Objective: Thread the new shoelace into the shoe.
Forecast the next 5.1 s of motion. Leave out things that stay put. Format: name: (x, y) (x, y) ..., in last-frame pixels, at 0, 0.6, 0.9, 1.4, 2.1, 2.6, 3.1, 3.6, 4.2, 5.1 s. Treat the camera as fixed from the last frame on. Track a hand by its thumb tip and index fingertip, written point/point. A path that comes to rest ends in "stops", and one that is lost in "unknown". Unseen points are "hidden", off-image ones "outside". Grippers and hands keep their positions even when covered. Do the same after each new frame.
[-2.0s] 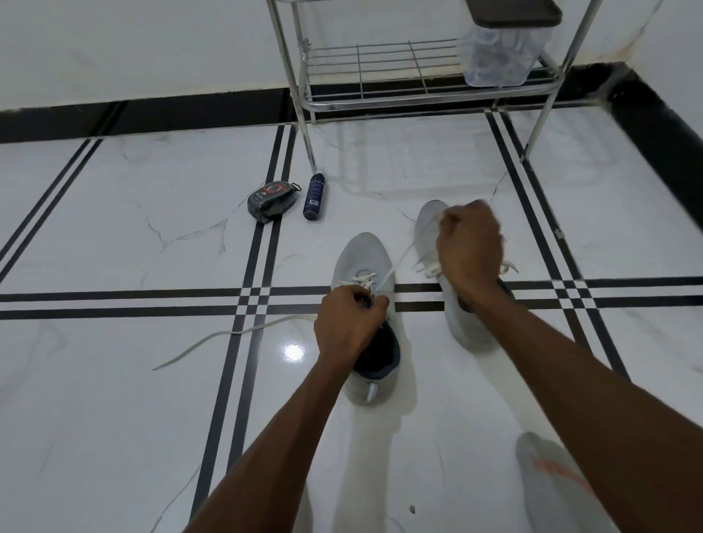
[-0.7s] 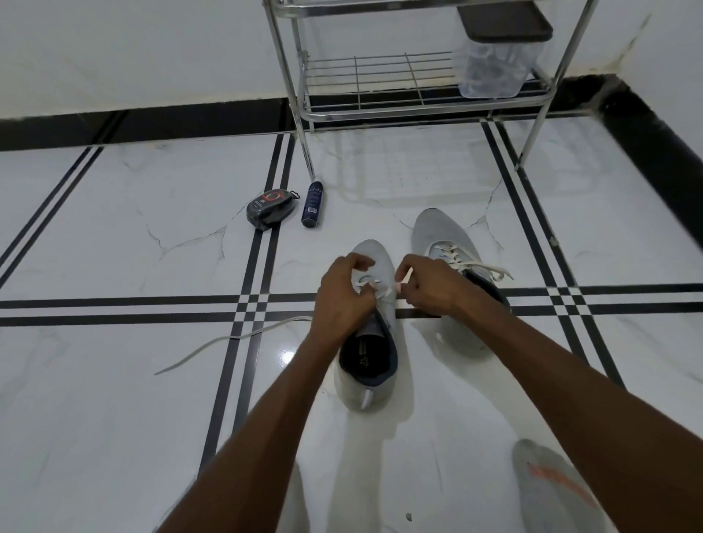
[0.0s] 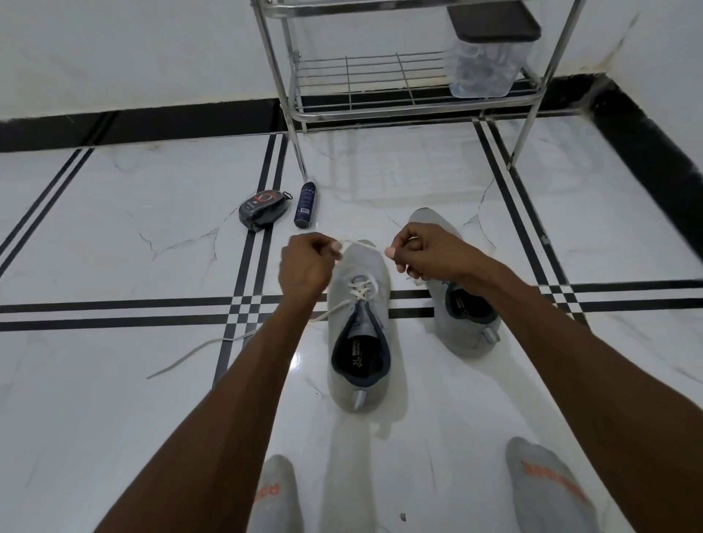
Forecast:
white shoelace: (360, 281) (360, 286) (353, 287) (347, 291) (344, 287) (348, 289) (351, 290) (344, 293) (338, 297) (318, 300)
left hand: (338, 243)/(338, 245) (365, 270)/(365, 262) (339, 266)/(337, 267) (351, 309)/(349, 305) (341, 291)/(347, 310) (335, 296)/(339, 302) (352, 298)/(345, 301) (330, 294)/(332, 298) (330, 312)/(330, 308) (304, 272)/(306, 298)
right hand: (387, 249)/(394, 253) (371, 251)/(377, 255) (362, 261)/(364, 267) (358, 293)/(355, 294) (351, 302)/(360, 301) (342, 301)/(361, 316) (351, 299)/(356, 311) (357, 300)/(353, 308) (357, 298)/(357, 309) (327, 287)/(324, 299)

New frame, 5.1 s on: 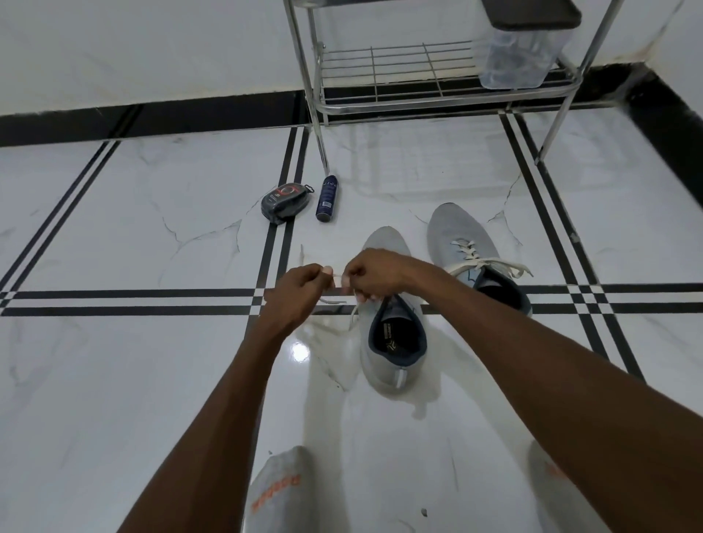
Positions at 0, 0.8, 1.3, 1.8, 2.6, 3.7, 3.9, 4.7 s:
white shoelace: (343, 295) (356, 277) (384, 276) (387, 273) (387, 276) (393, 274) (390, 274) (386, 272)
left hand: (329, 266)/(330, 291) (317, 244)/(317, 252) (382, 274)/(379, 280) (398, 292)/(393, 291) (408, 289)/(398, 304) (397, 292)/(393, 299) (397, 283)/(388, 300) (385, 251)/(386, 255)
right hand: (351, 281)/(348, 293) (362, 273)/(357, 264) (400, 294)/(407, 303) (416, 296)/(408, 293) (419, 278)/(413, 282) (430, 278)/(428, 279) (410, 285)/(424, 293) (406, 256)/(412, 267)

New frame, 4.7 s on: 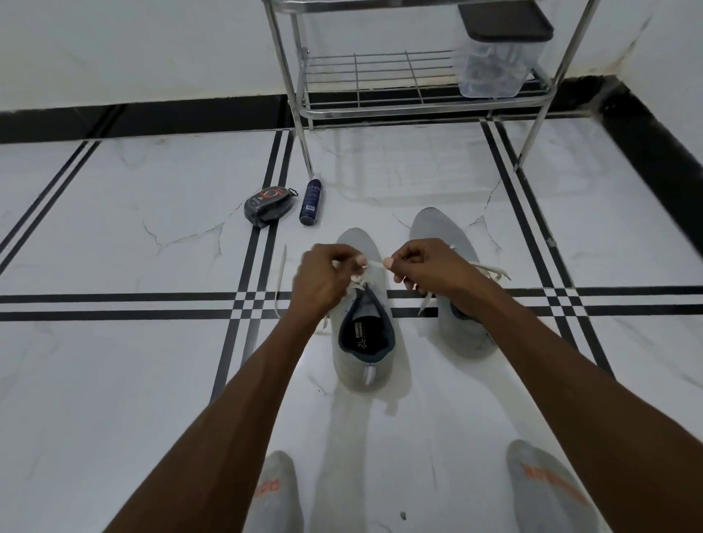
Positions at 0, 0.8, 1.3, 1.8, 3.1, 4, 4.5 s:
white shoelace: (366, 276) (359, 281) (352, 278) (346, 277) (347, 277) (342, 286) (346, 284)
left hand: (365, 255)/(367, 259) (358, 268)/(348, 264) (352, 286)/(344, 288) (349, 300)/(349, 299) (343, 297)/(347, 301) (282, 289)/(282, 289) (333, 290)/(332, 297)
right hand: (385, 260)/(392, 271) (381, 267)/(377, 266) (374, 268)/(361, 271) (364, 292)/(353, 288) (348, 298)/(357, 293) (352, 299)/(356, 300) (350, 297)/(355, 299)

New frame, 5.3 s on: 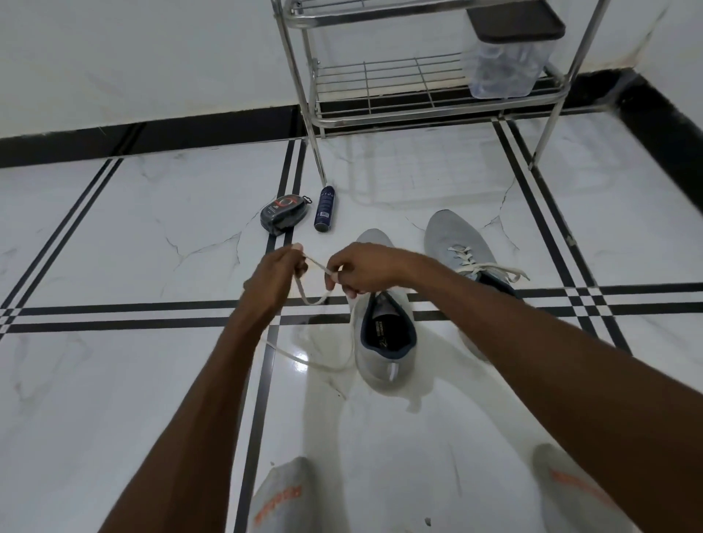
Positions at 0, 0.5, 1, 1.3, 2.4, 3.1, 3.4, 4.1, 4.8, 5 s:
white shoelace: (333, 285) (354, 272) (343, 274) (370, 278) (378, 270) (380, 275) (386, 282) (385, 279) (379, 281) (378, 281)
left hand: (298, 245)/(306, 271) (312, 254)/(315, 284) (320, 248)/(311, 263) (337, 253)/(333, 259) (387, 295)/(386, 295) (394, 294)/(394, 312) (390, 297)/(391, 310) (380, 287)/(372, 296) (353, 286)/(345, 301) (362, 286)/(365, 294)
right hand: (339, 276)/(334, 289) (363, 253)/(348, 256) (339, 273)/(335, 282) (381, 271)/(373, 256) (400, 289)/(399, 296) (410, 287)/(406, 267) (491, 224)/(481, 221) (408, 286)/(404, 279) (399, 286)/(417, 311) (398, 286)/(396, 289)

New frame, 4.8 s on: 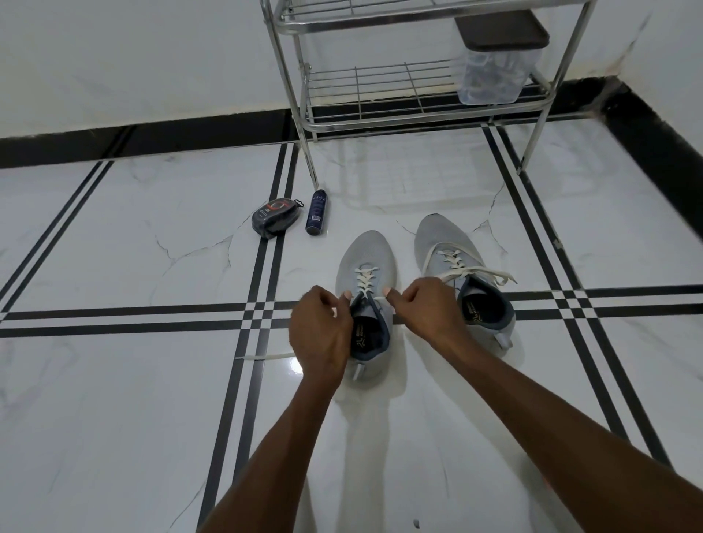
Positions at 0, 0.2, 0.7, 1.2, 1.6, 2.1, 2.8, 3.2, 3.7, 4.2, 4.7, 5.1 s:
white shoelace: (368, 284) (368, 284) (363, 274) (364, 274) (365, 276) (365, 275) (365, 281) (366, 281) (366, 285) (366, 278) (362, 260) (360, 256)
left hand: (343, 289)/(335, 304) (352, 289)/(355, 297) (344, 254)/(352, 259) (353, 255)/(368, 281) (359, 261)/(367, 277) (334, 257)/(323, 265) (319, 303)/(330, 301) (353, 285)/(353, 295) (330, 296)/(339, 302) (331, 248)/(347, 252) (332, 154)/(351, 163) (333, 125)/(339, 129)
right hand: (388, 289)/(406, 314) (387, 289)/(386, 292) (366, 271)/(368, 266) (362, 278)/(371, 284) (364, 282)/(366, 285) (377, 269)/(383, 270) (398, 278)/(408, 282) (384, 282)/(391, 292) (395, 291)/(393, 298) (396, 223)/(383, 233) (373, 154)/(356, 170) (360, 127)/(356, 137)

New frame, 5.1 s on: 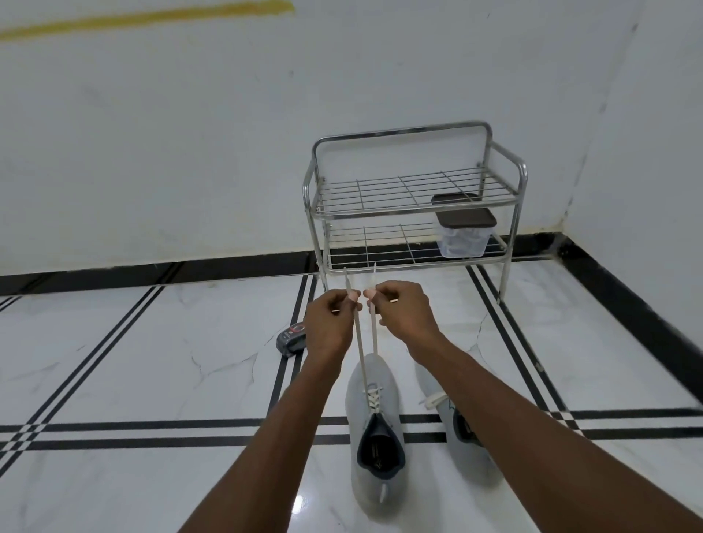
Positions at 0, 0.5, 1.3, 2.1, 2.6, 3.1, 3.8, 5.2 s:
white shoelace: (370, 379) (371, 378) (373, 399) (375, 407) (375, 401) (375, 398) (377, 398) (374, 412)
left hand: (352, 289)/(356, 290) (354, 282)/(354, 281) (332, 350)/(321, 343) (362, 414)/(361, 424) (354, 382)/(366, 391) (368, 393)/(367, 386) (376, 397)/(360, 387) (338, 421)/(340, 424)
right hand: (369, 289)/(367, 295) (362, 284)/(360, 285) (394, 348)/(404, 334) (389, 415)/(394, 425) (386, 383)/(375, 381) (379, 395)/(379, 392) (378, 390)/(379, 387) (423, 417)/(426, 416)

